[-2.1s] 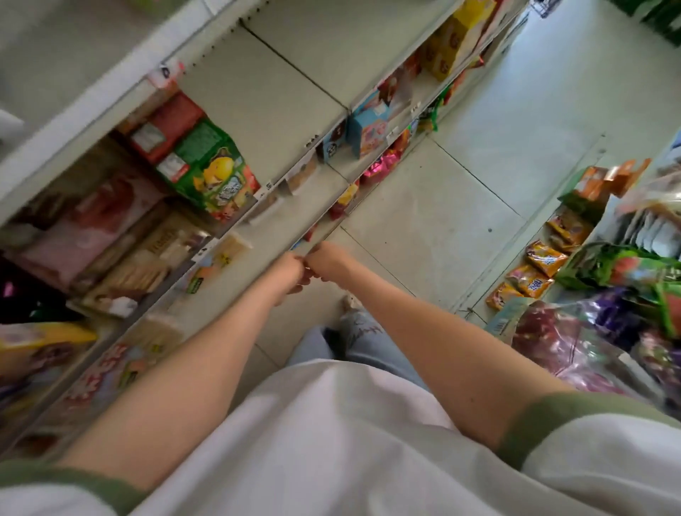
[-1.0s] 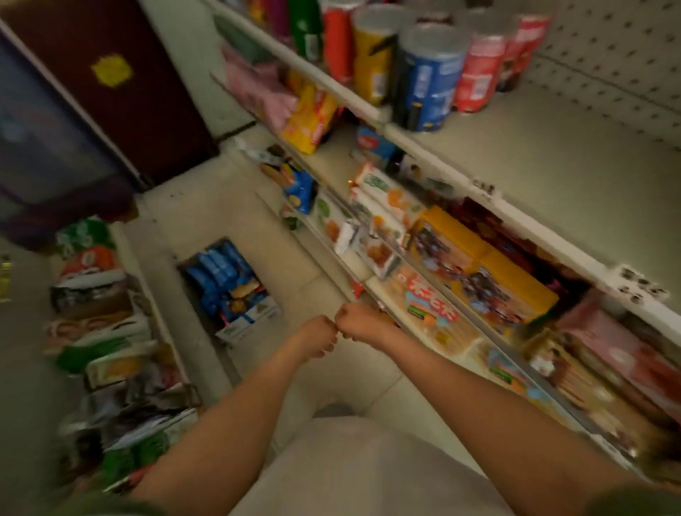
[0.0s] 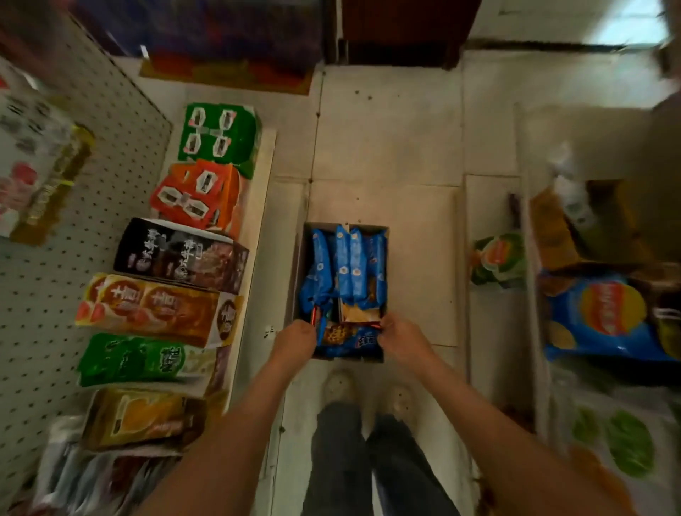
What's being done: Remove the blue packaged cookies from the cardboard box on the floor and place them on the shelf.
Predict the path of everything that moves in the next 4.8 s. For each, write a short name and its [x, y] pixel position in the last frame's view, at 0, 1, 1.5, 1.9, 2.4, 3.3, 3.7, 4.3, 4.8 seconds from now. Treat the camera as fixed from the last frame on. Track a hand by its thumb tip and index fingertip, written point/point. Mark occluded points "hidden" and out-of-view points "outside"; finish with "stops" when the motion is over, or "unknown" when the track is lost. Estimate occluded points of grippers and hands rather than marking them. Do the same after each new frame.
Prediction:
blue chocolate cookie pack: [343, 336] [330, 333] [327, 335] [335, 316] [339, 314] [333, 311] [339, 310] [348, 301] [355, 303]
left hand: [313, 332]/[317, 338] [319, 346]/[314, 332] [314, 351]/[310, 333] [337, 340]/[330, 327] [333, 303]/[328, 303] [322, 289]/[328, 300] [328, 289]/[331, 299] [338, 279]/[343, 288] [342, 282]/[349, 287]
right hand: [382, 336]/[376, 327] [330, 343]/[331, 315] [325, 354]/[331, 316] [322, 325]/[340, 291] [364, 291]/[375, 277] [371, 291]/[380, 290] [368, 288]/[381, 289] [373, 286]/[383, 287] [383, 290]/[391, 293]

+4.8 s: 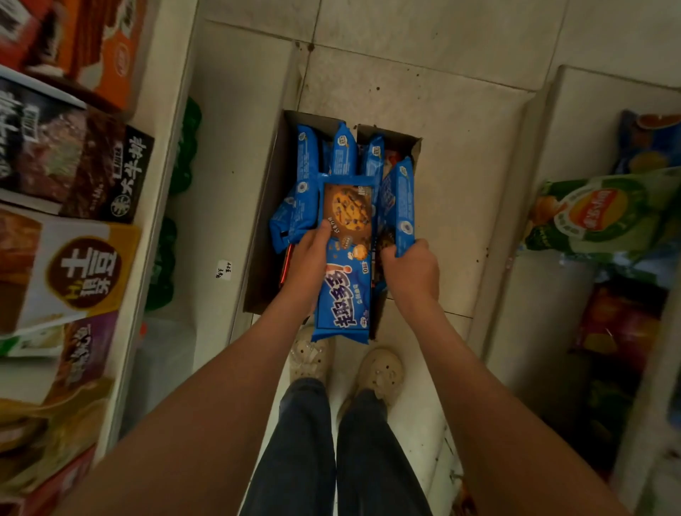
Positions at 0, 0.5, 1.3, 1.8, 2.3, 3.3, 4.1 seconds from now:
blue chocolate cookie pack: [346, 259] [326, 261] [384, 299] hidden hidden hidden hidden
blue chocolate cookie pack: [399, 211] [366, 232] [484, 277] hidden hidden outside hidden
left hand: [329, 223]/[340, 231] [307, 234]/[333, 248] [385, 206]/[412, 259] unknown
right hand: [394, 244]/[406, 249] [374, 269]/[372, 257] [537, 276]/[505, 263] unknown

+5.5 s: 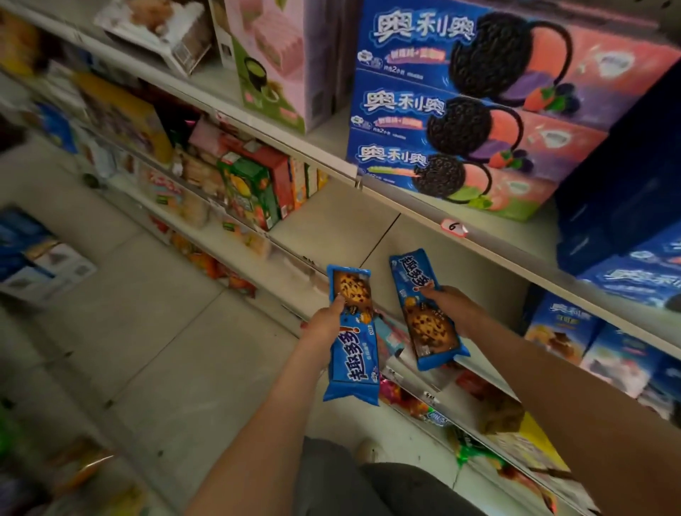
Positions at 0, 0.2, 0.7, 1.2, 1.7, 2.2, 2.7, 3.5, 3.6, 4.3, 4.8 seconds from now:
blue chocolate cookie pack: [352, 334] [359, 336] [350, 313] [347, 254] [378, 209] [378, 207] [373, 192] [374, 186] stops
blue chocolate cookie pack: [425, 309] [430, 308] [435, 311] [437, 310] [437, 310] [437, 310] [437, 310] [435, 308] [431, 302] [369, 220] [369, 208]
left hand: [344, 296]/[354, 318] [356, 298]/[360, 316] [365, 278]/[364, 291] [370, 238]/[370, 246] [343, 196]/[332, 203] [346, 199]/[350, 189] [350, 191]/[352, 177] [401, 238]/[400, 237] [408, 241]/[402, 249] [339, 188]/[340, 191] [332, 191]/[327, 182]
right hand: [415, 289]/[414, 297] [421, 287]/[425, 294] [398, 259]/[407, 249] [383, 228]/[375, 233] [415, 200]/[411, 210] [404, 225]/[407, 221] [407, 213]/[413, 194] [391, 275]/[424, 237] [388, 273]/[417, 234] [390, 243]/[402, 235] [415, 220]/[420, 207]

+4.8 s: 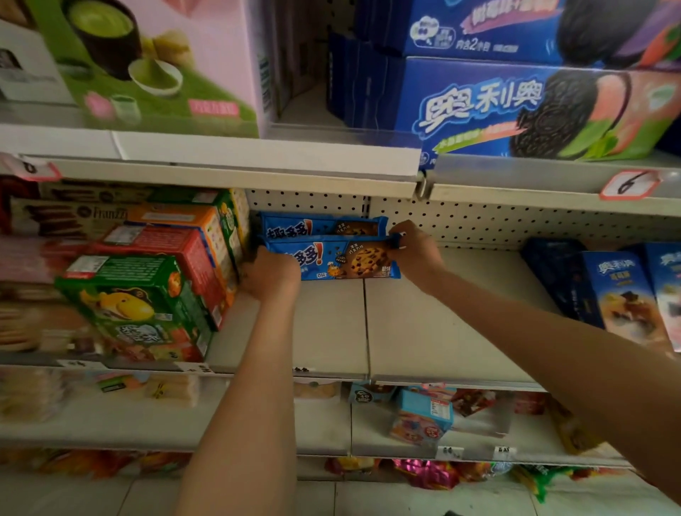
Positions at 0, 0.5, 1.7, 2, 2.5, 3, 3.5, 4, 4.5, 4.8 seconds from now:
blue chocolate cookie pack: [333, 259] [328, 254] [221, 227] hidden hidden hidden hidden hidden hidden hidden
left hand: [272, 259]/[256, 252] [290, 247]/[272, 243] outside outside unknown
right hand: [394, 248]/[391, 232] [386, 254]/[386, 234] outside outside unknown

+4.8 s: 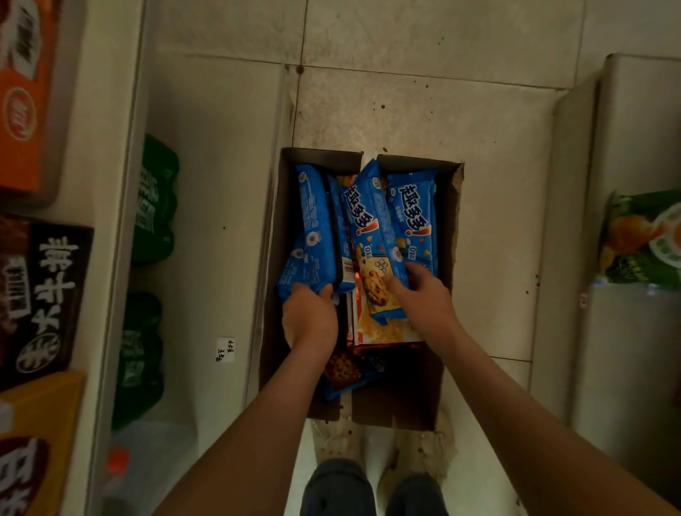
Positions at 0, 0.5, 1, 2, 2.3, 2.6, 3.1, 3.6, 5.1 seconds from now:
blue and cream cookie pack: [317, 229] [324, 228] [339, 242] [352, 289] [350, 275] [342, 257] [334, 253] [330, 245] [333, 225]
blue and cream cookie pack: hidden hidden [306, 259] [306, 259] [306, 259] [306, 259] [310, 285] [309, 282] [341, 341]
left hand: [324, 281]/[308, 290] [328, 281]/[327, 276] [352, 304]/[354, 304] [351, 304]/[359, 298] [351, 301]/[337, 287] [341, 278]/[339, 271] [309, 308]/[298, 309] [310, 314]/[307, 318] [304, 322]/[324, 342]
right hand: [386, 272]/[391, 261] [378, 266]/[401, 241] [331, 256]/[344, 254] [373, 307]/[342, 309] [368, 293]/[354, 297] [348, 290]/[366, 270] [355, 296]/[377, 275] [346, 294]/[366, 259] [367, 329]/[344, 330]

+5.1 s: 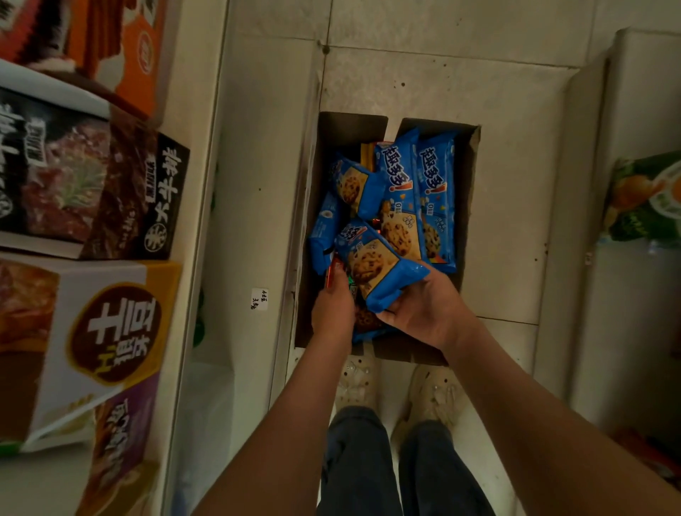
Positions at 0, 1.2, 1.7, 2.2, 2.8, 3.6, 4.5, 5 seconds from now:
blue and cream cookie pack: [375, 266] [372, 266] [363, 260] [343, 238] [340, 254] [336, 257] [347, 254] hidden
blue chocolate cookie pack: [370, 322] hidden hidden [379, 318] [381, 320] [387, 329] [376, 313] [367, 259]
left hand: [337, 261]/[351, 285] [339, 253]/[315, 254] [343, 260]/[336, 266] [346, 284]/[340, 248] [359, 314]/[359, 301] [355, 313]/[362, 296] [379, 295]/[368, 302] [364, 250]/[356, 256]
right hand: [394, 261]/[374, 266] [380, 276]/[380, 250] [370, 284]/[377, 256] [385, 326]/[392, 330] [385, 317]/[379, 317] [393, 329]/[398, 332] [424, 270]/[431, 266] [397, 236]/[420, 231]

